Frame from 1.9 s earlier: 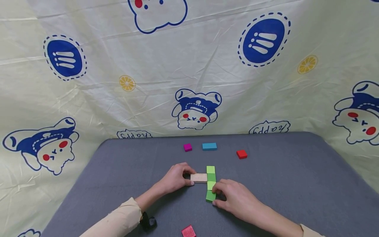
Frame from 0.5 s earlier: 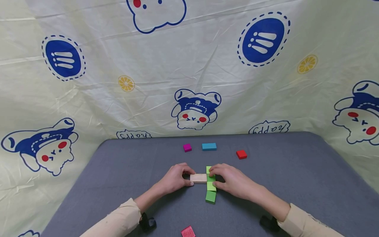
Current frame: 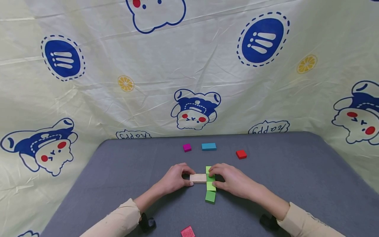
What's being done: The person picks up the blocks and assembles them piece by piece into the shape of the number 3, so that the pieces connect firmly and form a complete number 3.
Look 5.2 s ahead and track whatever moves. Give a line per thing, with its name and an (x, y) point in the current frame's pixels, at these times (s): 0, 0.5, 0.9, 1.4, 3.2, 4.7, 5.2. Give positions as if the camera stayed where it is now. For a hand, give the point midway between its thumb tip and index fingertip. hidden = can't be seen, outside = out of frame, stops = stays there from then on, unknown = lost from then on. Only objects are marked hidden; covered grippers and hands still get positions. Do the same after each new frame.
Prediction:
left hand: (201, 178) (201, 178) (200, 176) (202, 192) outside (203, 210) (202, 206)

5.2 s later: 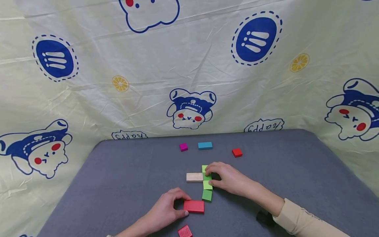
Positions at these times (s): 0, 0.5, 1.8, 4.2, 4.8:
small red square block: (185, 232) (185, 232) (185, 232) (174, 201) (177, 200)
left hand: (198, 205) (198, 203) (199, 222) (185, 201) (188, 200)

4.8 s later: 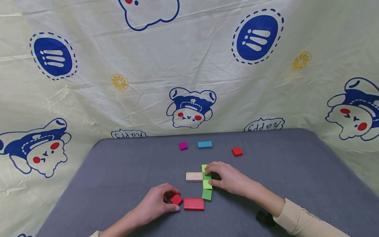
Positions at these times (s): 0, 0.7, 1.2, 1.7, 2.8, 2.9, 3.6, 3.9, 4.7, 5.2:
left hand: (187, 199) (189, 200) (189, 200) (186, 188) (195, 174) stops

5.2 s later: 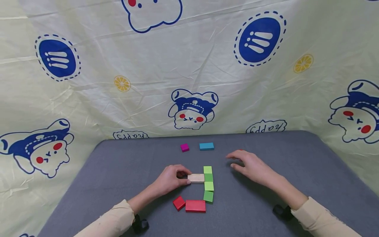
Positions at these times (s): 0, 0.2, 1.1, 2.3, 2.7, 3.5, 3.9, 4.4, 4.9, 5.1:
small red square block: (239, 154) (239, 154) (238, 154) (234, 155) (226, 155) (213, 159) (210, 160) stops
right hand: (235, 161) (239, 159) (244, 153) (240, 154) (233, 154) (219, 157) (216, 159) stops

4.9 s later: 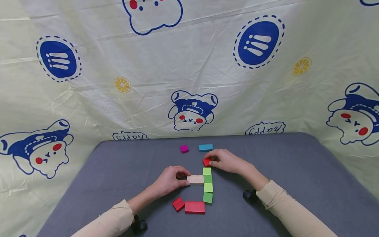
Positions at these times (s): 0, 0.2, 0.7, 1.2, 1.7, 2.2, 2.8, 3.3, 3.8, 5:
right hand: (213, 160) (213, 161) (212, 162) (212, 161) (213, 165) (213, 178) (214, 181) stops

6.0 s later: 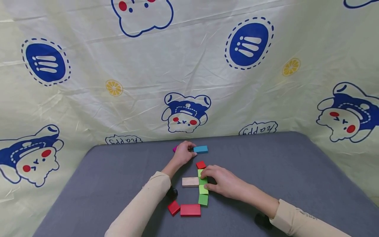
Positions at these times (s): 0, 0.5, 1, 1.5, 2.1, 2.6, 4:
blue rectangular block: (201, 149) (199, 150) (197, 151) (191, 154) (191, 160) stops
left hand: (203, 149) (202, 150) (200, 151) (194, 154) (193, 159) (193, 159) (184, 149)

